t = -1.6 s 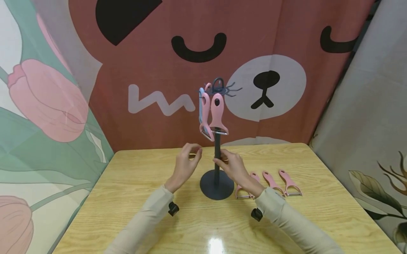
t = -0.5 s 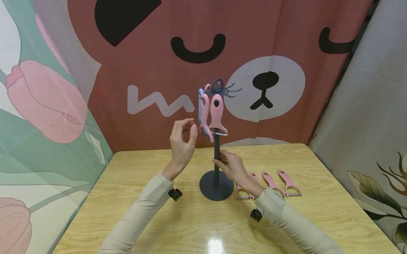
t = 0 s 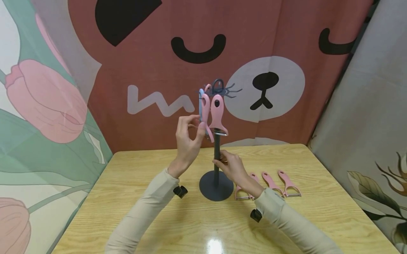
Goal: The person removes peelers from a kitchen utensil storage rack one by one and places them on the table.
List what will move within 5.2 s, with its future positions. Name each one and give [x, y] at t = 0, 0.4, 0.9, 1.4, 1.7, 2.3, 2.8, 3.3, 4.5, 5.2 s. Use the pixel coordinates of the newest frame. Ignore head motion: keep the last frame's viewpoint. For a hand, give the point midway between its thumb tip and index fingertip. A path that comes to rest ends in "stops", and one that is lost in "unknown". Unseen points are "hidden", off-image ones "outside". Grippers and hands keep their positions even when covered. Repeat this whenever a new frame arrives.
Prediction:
pink peeler: [205, 118] [206, 118] [205, 118] [204, 118] [204, 117] [203, 115] [201, 114] [198, 117] [189, 127] [187, 132]
left hand: [203, 121] [207, 122] [206, 122] [206, 122] [206, 121] [205, 119] [204, 119] [200, 121] [193, 131] [190, 136]

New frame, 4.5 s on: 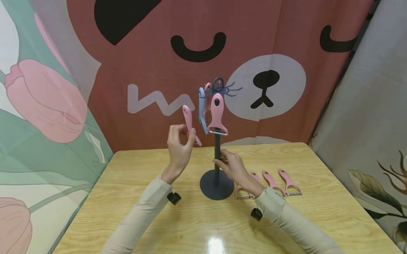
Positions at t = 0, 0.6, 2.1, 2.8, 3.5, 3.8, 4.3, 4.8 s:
pink peeler: [189, 126] [187, 131] [184, 140] [185, 147] [188, 153] [189, 156] [191, 164] [193, 172]
left hand: [193, 130] [190, 135] [187, 143] [188, 150] [191, 156] [191, 160] [193, 168] [194, 176]

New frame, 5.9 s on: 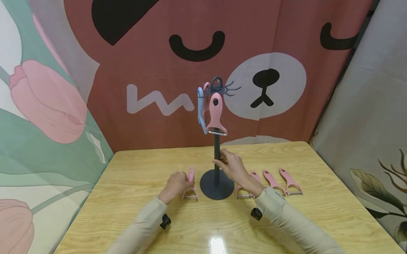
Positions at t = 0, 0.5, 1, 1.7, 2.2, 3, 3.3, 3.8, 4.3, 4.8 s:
left hand: [192, 186] [192, 187] [192, 188] [191, 188] [190, 184] [193, 175] [194, 170] [194, 164] [194, 161] [193, 157]

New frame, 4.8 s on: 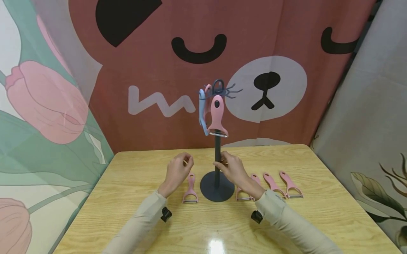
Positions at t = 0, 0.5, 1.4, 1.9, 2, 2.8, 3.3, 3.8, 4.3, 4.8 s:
left hand: [194, 159] [195, 155] [195, 146] [194, 140] [194, 139] [193, 126] [199, 122] [203, 119] stops

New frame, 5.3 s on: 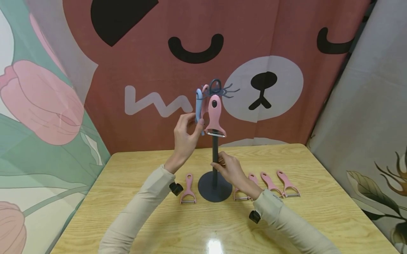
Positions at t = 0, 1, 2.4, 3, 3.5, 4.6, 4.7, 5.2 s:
blue peeler: [198, 112] [196, 110] [190, 113] [188, 115] [187, 118] [184, 125] [184, 125] [183, 128]
left hand: [202, 119] [199, 116] [194, 117] [191, 118] [190, 121] [187, 128] [187, 128] [186, 131]

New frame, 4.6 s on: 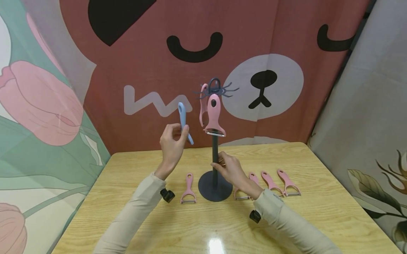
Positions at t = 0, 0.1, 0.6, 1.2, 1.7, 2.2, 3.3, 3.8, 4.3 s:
blue peeler: [184, 124] [184, 125] [183, 127] [178, 132] [175, 136] [174, 139] [174, 145] [174, 150] [174, 154]
left hand: [187, 127] [187, 128] [185, 131] [181, 135] [179, 139] [177, 142] [177, 148] [177, 152] [177, 157]

